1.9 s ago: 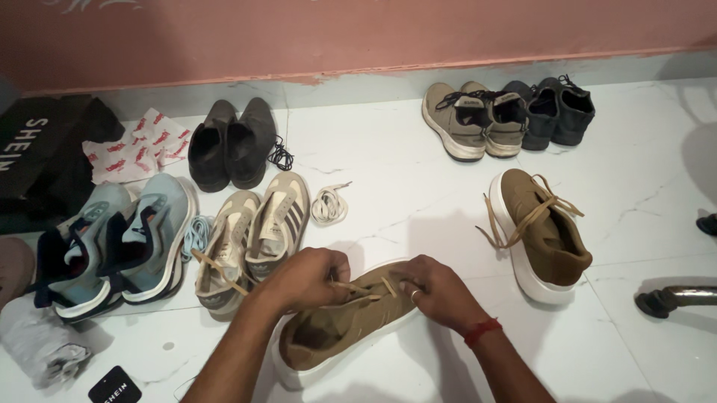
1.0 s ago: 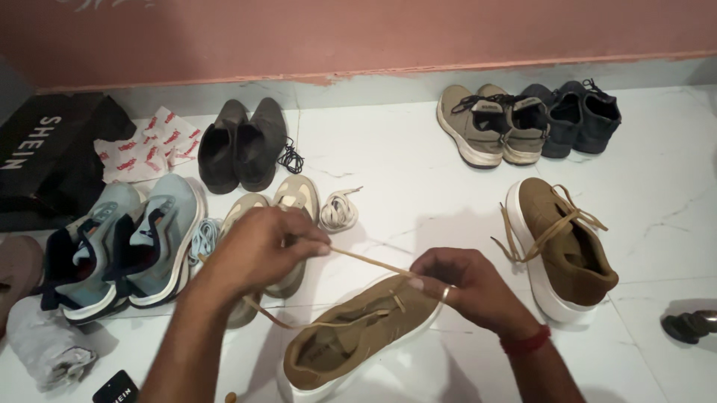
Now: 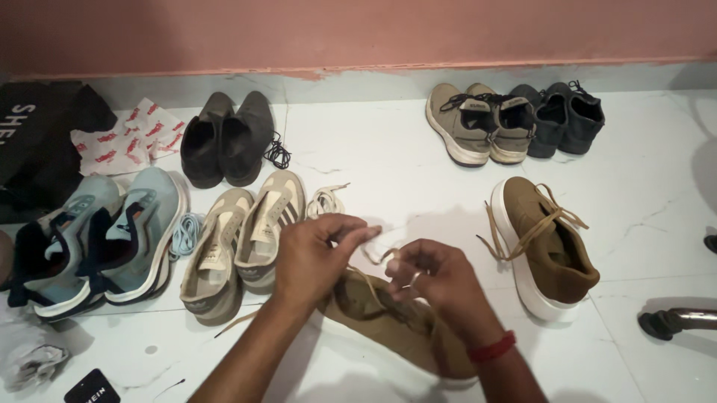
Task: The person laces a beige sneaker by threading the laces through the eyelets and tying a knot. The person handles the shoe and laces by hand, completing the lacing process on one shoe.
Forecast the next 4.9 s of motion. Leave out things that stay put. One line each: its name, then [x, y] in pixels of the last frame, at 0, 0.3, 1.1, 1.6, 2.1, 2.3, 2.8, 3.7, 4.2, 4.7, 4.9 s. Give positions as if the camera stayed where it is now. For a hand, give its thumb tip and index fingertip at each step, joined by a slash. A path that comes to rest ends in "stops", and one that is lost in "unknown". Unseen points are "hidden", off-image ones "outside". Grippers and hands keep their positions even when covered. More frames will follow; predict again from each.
tan sneaker with white sole: [392, 325] [405, 343] [390, 332] [381, 322] [383, 324] [384, 324] [381, 321] [382, 319] [383, 313] [384, 297] [382, 296]
tan shoelace: [379, 269] [402, 289] [409, 312] [401, 318] [399, 317] [402, 316] [398, 317] [401, 317] [405, 310] [410, 290] [413, 288]
left hand: [369, 232]/[364, 225] [394, 257]/[404, 251] [397, 335]/[397, 331] [383, 337]/[390, 336] [388, 341]/[394, 336] [389, 340]/[394, 335] [387, 336]/[395, 332] [378, 332]/[411, 336] [384, 327]/[406, 329] [390, 303]/[398, 299] [385, 284]/[390, 281]
right hand: [396, 269]/[395, 266] [425, 248]/[415, 225] [435, 315]/[418, 309] [414, 325]/[409, 323] [416, 327]/[404, 329] [419, 328]/[406, 331] [410, 329]/[404, 319] [410, 326]/[400, 321] [408, 320]/[403, 313] [429, 327]/[447, 264] [422, 333]/[480, 266]

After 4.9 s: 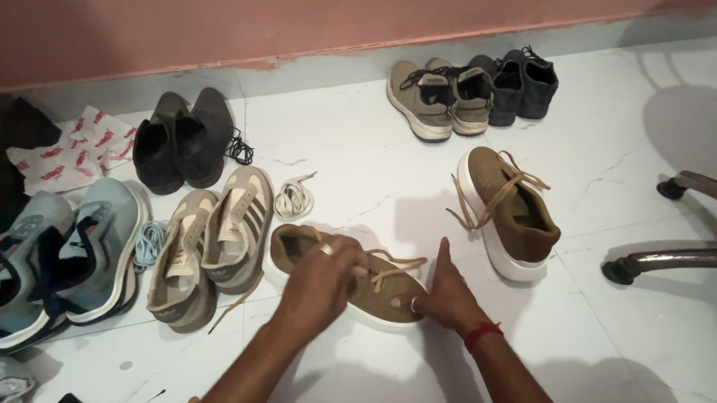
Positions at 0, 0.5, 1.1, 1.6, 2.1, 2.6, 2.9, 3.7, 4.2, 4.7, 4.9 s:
tan shoelace: [379, 265] [278, 276] [314, 288] [365, 281] [366, 284] [357, 267] [355, 254] [363, 255] [363, 267] stops
left hand: [351, 265]/[355, 262] [47, 212]/[41, 212] [242, 228]/[237, 212] [357, 292]/[360, 280] [342, 275]/[351, 270] [369, 258]/[365, 240] [350, 242]/[345, 229] [357, 287]/[360, 280] [361, 303]/[365, 287] [354, 298]/[363, 290] [356, 292]/[362, 287]
right hand: [397, 309]/[448, 237] [394, 309]/[438, 245] [395, 288]/[388, 247] [381, 298]/[374, 278] [372, 302]/[369, 284] [358, 290]/[359, 280] [361, 277]/[359, 279] [380, 270]/[368, 262] [384, 286]/[371, 278] [380, 287]/[372, 273] [394, 280]/[382, 272]

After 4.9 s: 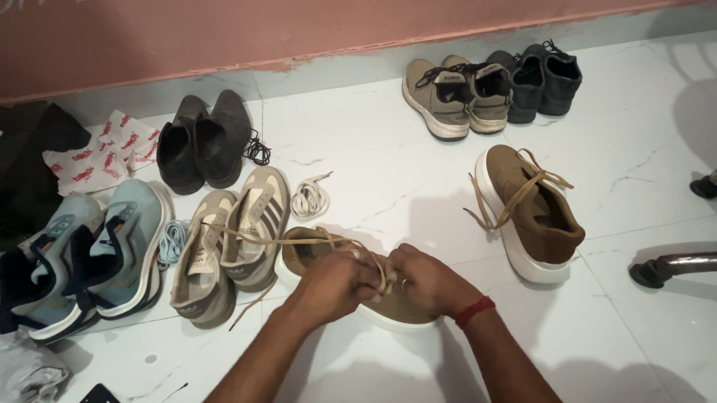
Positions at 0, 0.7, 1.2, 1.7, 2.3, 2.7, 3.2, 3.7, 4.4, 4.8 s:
tan shoelace: [378, 269] [379, 253] [358, 243] [370, 220] [374, 314] [376, 305] [376, 282] [375, 276] [392, 262] [429, 235]
left hand: [371, 294]/[377, 289] [385, 267]/[381, 268] [315, 216]/[313, 211] [343, 259]/[344, 256] [314, 235]/[321, 228] [332, 254]/[322, 255] [371, 231]/[371, 232] [367, 266]/[343, 250] [390, 275]/[389, 254] [365, 257]/[364, 234]
right hand: [409, 283]/[398, 275] [393, 276]/[386, 266] [398, 250]/[393, 251] [412, 225]/[399, 233] [330, 393]/[330, 391] [325, 354]/[315, 344] [389, 250]/[380, 233] [410, 246]/[400, 235] [412, 226]/[395, 235] [562, 178]/[536, 174]

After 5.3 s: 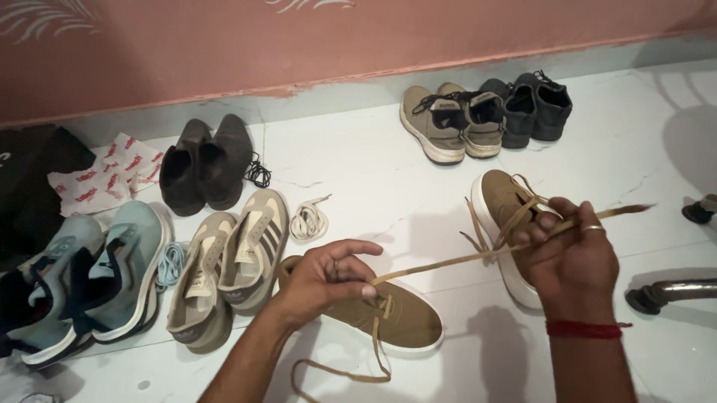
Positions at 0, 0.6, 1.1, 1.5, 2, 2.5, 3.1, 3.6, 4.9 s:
tan sneaker with white sole: [363, 305] [363, 305] [363, 305] [360, 311] [356, 304] [359, 302] [357, 306] [358, 316] [355, 317]
tan shoelace: [448, 263] [362, 263] [323, 247] [433, 276] [440, 191] [410, 262] [385, 282] [369, 276] [361, 264]
left hand: [370, 291]/[379, 253] [343, 223]/[324, 172] [260, 185]/[160, 117] [382, 318]/[381, 288] [398, 288]/[399, 283] [348, 270]/[369, 256] [361, 294]/[368, 295] [359, 290]/[352, 282] [350, 269]/[351, 272]
right hand: [593, 201]/[555, 197] [360, 298]/[348, 293] [371, 285]/[358, 288] [512, 191]/[481, 195] outside [451, 129]/[429, 135] [428, 275]/[414, 276] [374, 293]/[366, 291] [372, 279]/[365, 275]

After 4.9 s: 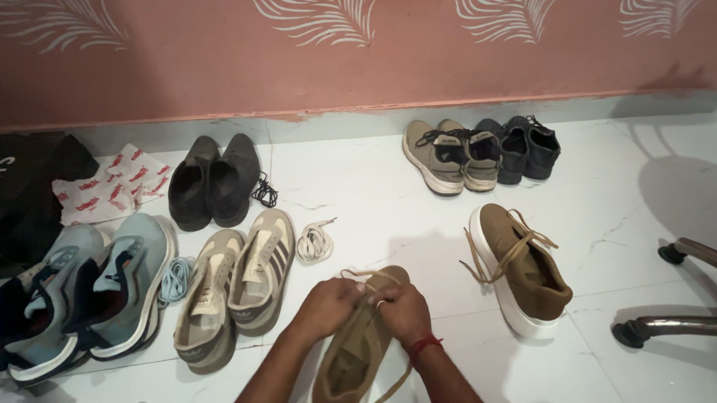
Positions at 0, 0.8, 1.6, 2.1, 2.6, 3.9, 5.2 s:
tan sneaker with white sole: [358, 341] [361, 334] [360, 332] [352, 337] [352, 331] [374, 349] [382, 353]
tan shoelace: [371, 289] [370, 282] [278, 266] [321, 302] [364, 296] [372, 325] [369, 319]
left hand: [360, 293]/[360, 297] [351, 282]/[345, 276] outside [235, 210]/[222, 188] [339, 296]/[350, 290] [361, 333]/[363, 325] [351, 322]/[362, 318]
right hand: [380, 305]/[373, 300] [401, 285]/[400, 269] [396, 284]/[380, 254] [384, 291]/[376, 279] [383, 306]/[378, 285] [387, 327]/[381, 324] [396, 330]/[377, 324]

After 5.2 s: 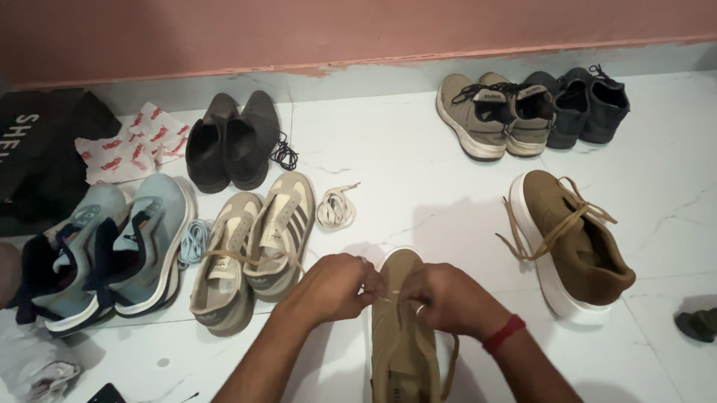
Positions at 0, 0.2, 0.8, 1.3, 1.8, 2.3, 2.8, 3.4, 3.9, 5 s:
tan sneaker with white sole: [403, 334] [402, 336] [405, 338] [406, 339] [406, 343] [407, 344] [408, 344] [406, 344] [408, 341] [380, 304]
tan shoelace: [391, 296] [394, 296] [387, 302] [401, 300] [397, 300] [403, 300] [403, 301] [393, 298] [371, 290] [454, 236]
left hand: [370, 299]/[382, 295] [365, 293]/[377, 295] [347, 303]/[368, 284] [383, 307]/[383, 306] [379, 307]/[378, 307] [386, 310]/[389, 306] [385, 298]/[387, 299] [376, 275]/[368, 286] [319, 244]/[296, 251] [472, 320]/[460, 278]
right hand: [421, 308]/[399, 301] [426, 306]/[411, 298] [410, 312]/[405, 305] [417, 301]/[415, 304] [414, 310]/[405, 306] [421, 295]/[414, 301] [425, 310]/[411, 308] [410, 291]/[409, 293] [421, 291]/[409, 280] [551, 210]/[500, 168]

